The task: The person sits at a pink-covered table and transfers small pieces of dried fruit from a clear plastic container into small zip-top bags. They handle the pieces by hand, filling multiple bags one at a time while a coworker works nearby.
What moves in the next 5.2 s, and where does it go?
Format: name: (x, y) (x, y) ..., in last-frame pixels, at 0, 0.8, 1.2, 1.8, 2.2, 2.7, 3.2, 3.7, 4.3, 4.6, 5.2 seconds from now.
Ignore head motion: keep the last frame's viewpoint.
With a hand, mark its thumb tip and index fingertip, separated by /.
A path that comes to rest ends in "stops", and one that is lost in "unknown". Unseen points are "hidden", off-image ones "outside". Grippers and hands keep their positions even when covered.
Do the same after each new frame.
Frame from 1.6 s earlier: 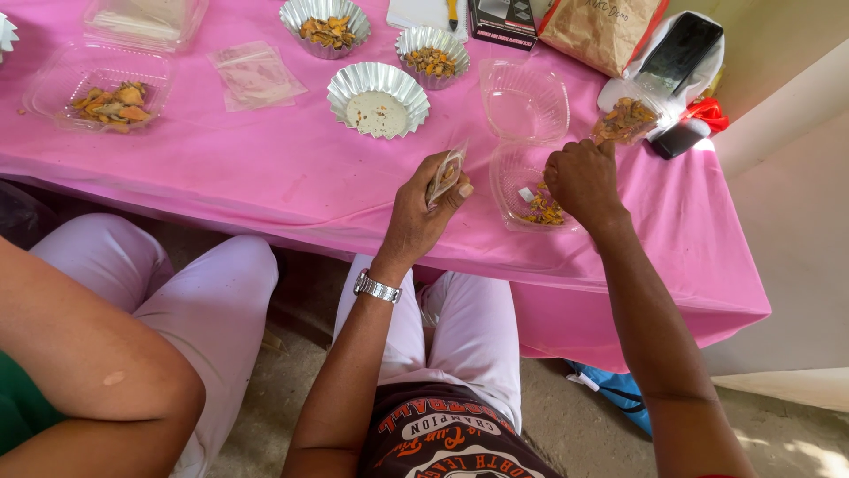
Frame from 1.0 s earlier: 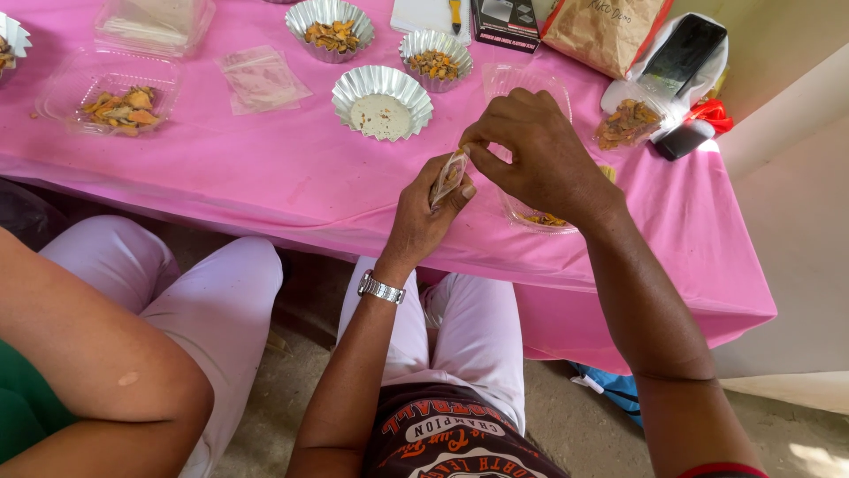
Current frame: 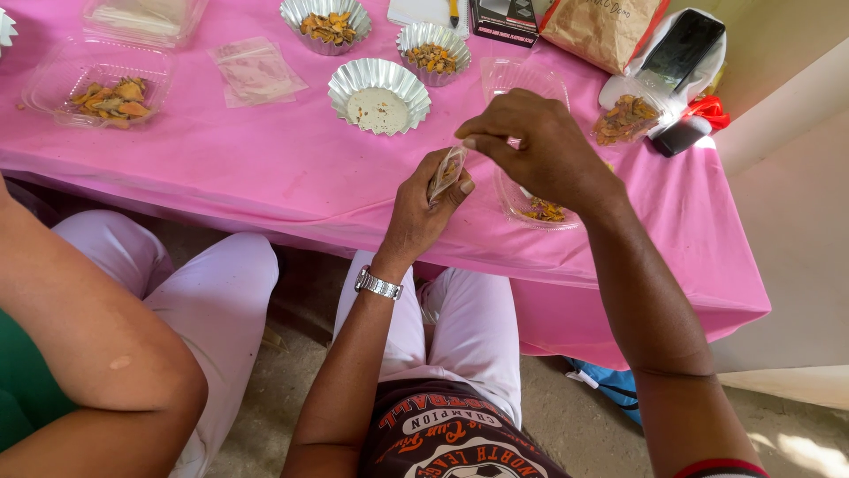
dried fruit piece: hidden hidden hidden (548, 150) (465, 143) hidden hidden hidden hidden hidden hidden
right hand: (468, 141)/(458, 135) (562, 186)/(555, 172) (561, 183)/(560, 174) (550, 151)/(550, 144) (476, 137)/(468, 141) (458, 139)/(453, 140) (467, 140)/(462, 141) (563, 188)/(561, 178) (550, 188)/(553, 183) (544, 191)/(546, 191) (538, 201)/(545, 193)

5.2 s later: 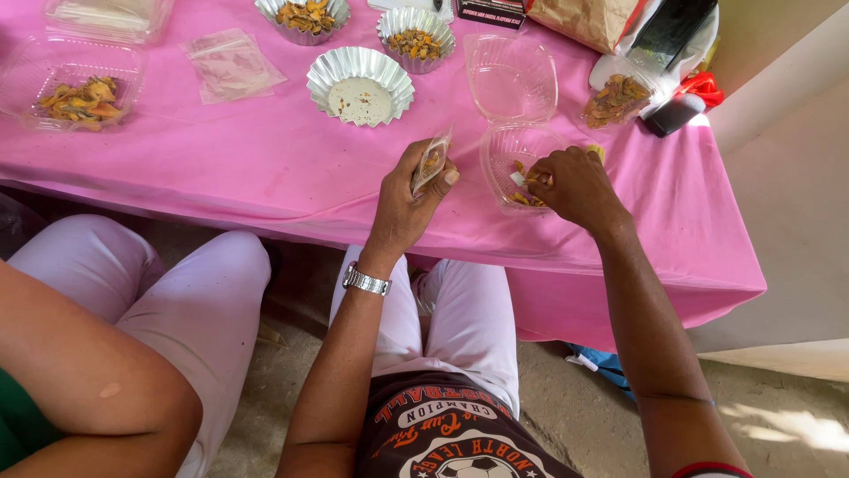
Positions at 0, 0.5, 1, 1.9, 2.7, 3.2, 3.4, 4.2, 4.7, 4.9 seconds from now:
small clear zip-top bag: (430, 163) (431, 163) (433, 165) (430, 167) (430, 164) (439, 154) (449, 153) (453, 166) stops
dried fruit piece: hidden (525, 181) (501, 172) (435, 149) hidden hidden hidden hidden hidden hidden
left hand: (453, 170)/(448, 145) (452, 171)/(448, 145) (455, 173)/(449, 149) (455, 172)/(448, 149) (454, 170)/(448, 147) (459, 158)/(456, 130) (469, 161)/(452, 120) (432, 164)/(437, 166) (423, 160)/(431, 165) (427, 160)/(437, 161)
right hand: (527, 188)/(534, 180) (535, 183)/(539, 173) (473, 136)/(477, 132) (444, 142)/(440, 136) (443, 135)/(438, 134) (464, 212)/(469, 184) (457, 206)/(473, 160) (471, 188)/(468, 179) stops

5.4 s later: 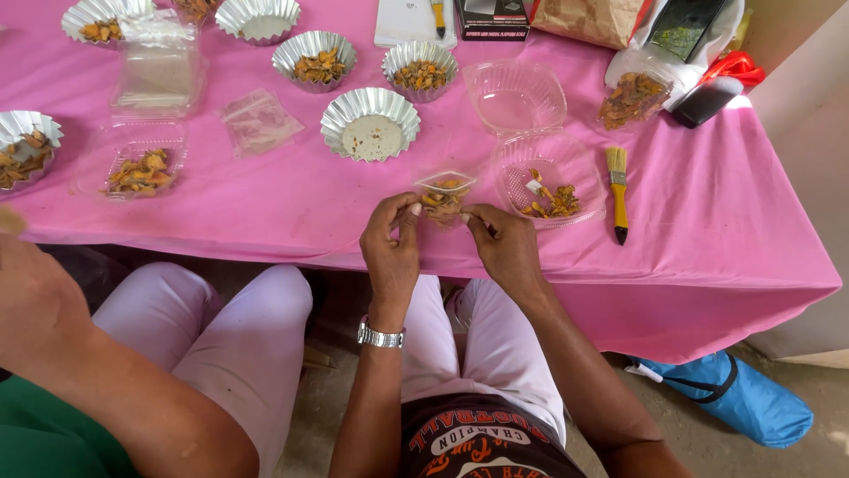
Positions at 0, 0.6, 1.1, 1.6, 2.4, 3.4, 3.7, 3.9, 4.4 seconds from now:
dried fruit piece: hidden hidden hidden hidden hidden (489, 147) (450, 178) (441, 176) hidden
left hand: (415, 207)/(419, 198) (404, 208)/(401, 190) (434, 210)/(402, 172) (473, 228)/(473, 186) (462, 218)/(463, 183) (452, 216)/(463, 179) stops
right hand: (469, 217)/(462, 210) (464, 219)/(459, 213) (473, 213)/(465, 209) (466, 216)/(456, 209) (591, 175)/(588, 164) (496, 148)/(492, 137) (452, 174)/(449, 172) (446, 168)/(440, 167) (474, 158)/(459, 149)

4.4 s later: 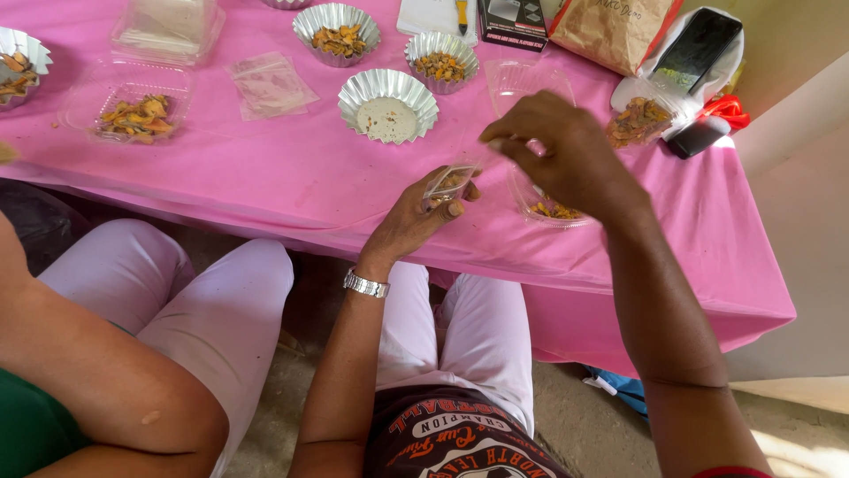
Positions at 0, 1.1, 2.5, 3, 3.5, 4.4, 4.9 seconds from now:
dried fruit piece: hidden hidden hidden (557, 174) (486, 139) hidden hidden
right hand: (498, 149)/(486, 137) (565, 180)/(565, 172) (564, 187)/(570, 191) (563, 184)/(567, 183) (492, 151)/(491, 134) (565, 159)/(557, 150) (554, 209)/(552, 202)

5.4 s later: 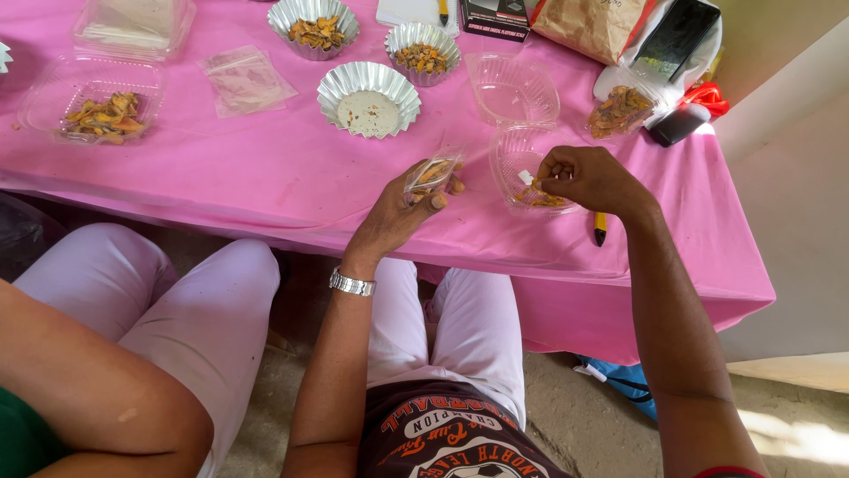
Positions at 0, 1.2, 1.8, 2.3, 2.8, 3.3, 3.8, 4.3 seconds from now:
long dried fruit sliver: (532, 189) (459, 143) (437, 170) (438, 171) (435, 172) hidden hidden hidden
left hand: (455, 194)/(458, 177) (447, 195)/(456, 172) (441, 195)/(454, 160) (442, 193)/(457, 165) (441, 192)/(456, 179) (441, 186)/(456, 168) stops
right hand: (539, 190)/(545, 182) (470, 139)/(468, 119) (443, 153)/(439, 151) (450, 158)/(442, 159) (450, 172)/(451, 180) (441, 186)/(441, 189) (450, 174)/(431, 169) (539, 187)/(529, 174)

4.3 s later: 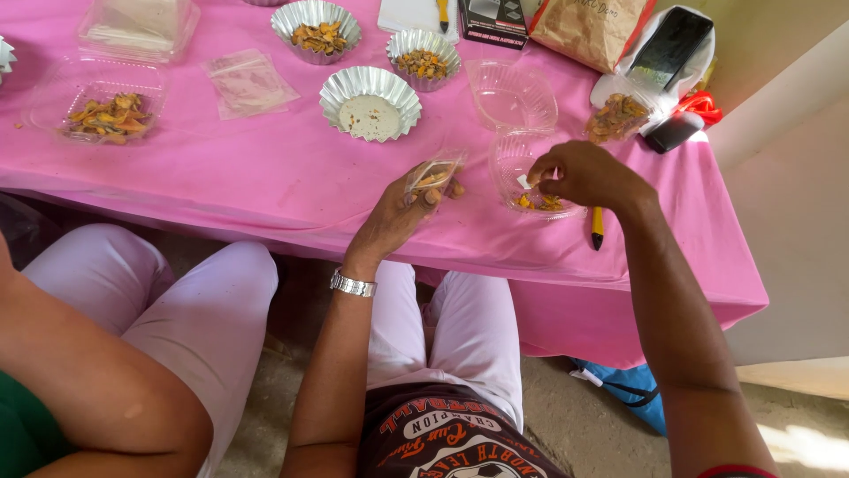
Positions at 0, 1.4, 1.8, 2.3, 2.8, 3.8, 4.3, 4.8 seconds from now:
right hand: (541, 192)/(531, 178) (451, 153)/(451, 156) (476, 129)/(471, 126) (557, 168)/(546, 156) (548, 178)/(548, 174) (558, 162)/(555, 145) (552, 193)/(556, 190) (558, 170)/(553, 161)

